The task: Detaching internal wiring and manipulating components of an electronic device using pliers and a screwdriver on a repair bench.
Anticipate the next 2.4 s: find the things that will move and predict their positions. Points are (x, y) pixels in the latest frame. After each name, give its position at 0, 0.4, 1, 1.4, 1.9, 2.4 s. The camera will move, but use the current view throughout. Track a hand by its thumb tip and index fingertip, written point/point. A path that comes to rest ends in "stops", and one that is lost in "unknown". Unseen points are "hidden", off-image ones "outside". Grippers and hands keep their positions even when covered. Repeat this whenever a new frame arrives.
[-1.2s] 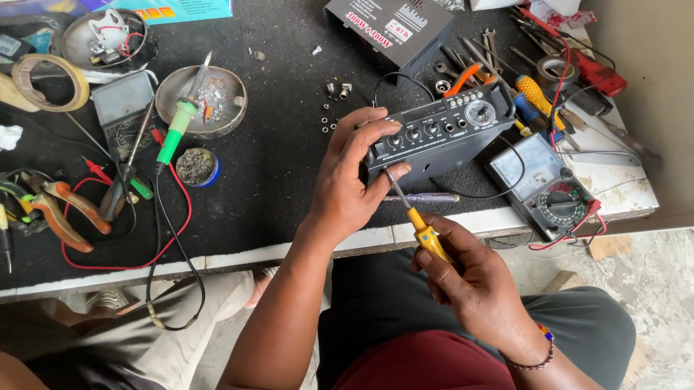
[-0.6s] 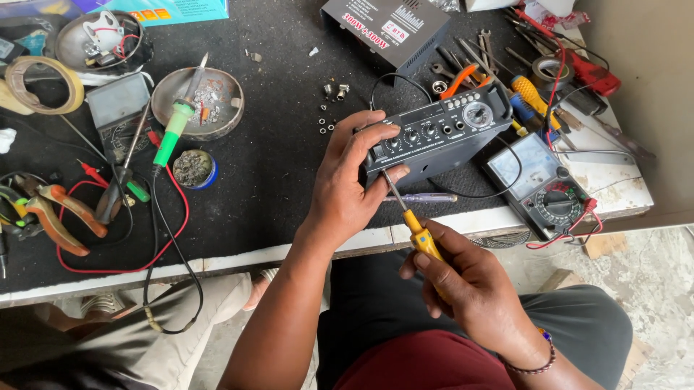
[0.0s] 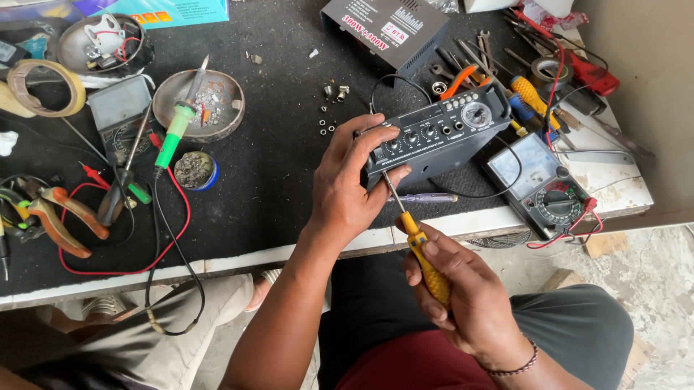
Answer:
right hand: (431, 245)/(401, 231) (420, 255)/(416, 215) (429, 249)/(398, 239) (415, 253)/(401, 236) (425, 250)/(390, 249) (428, 249)/(392, 242)

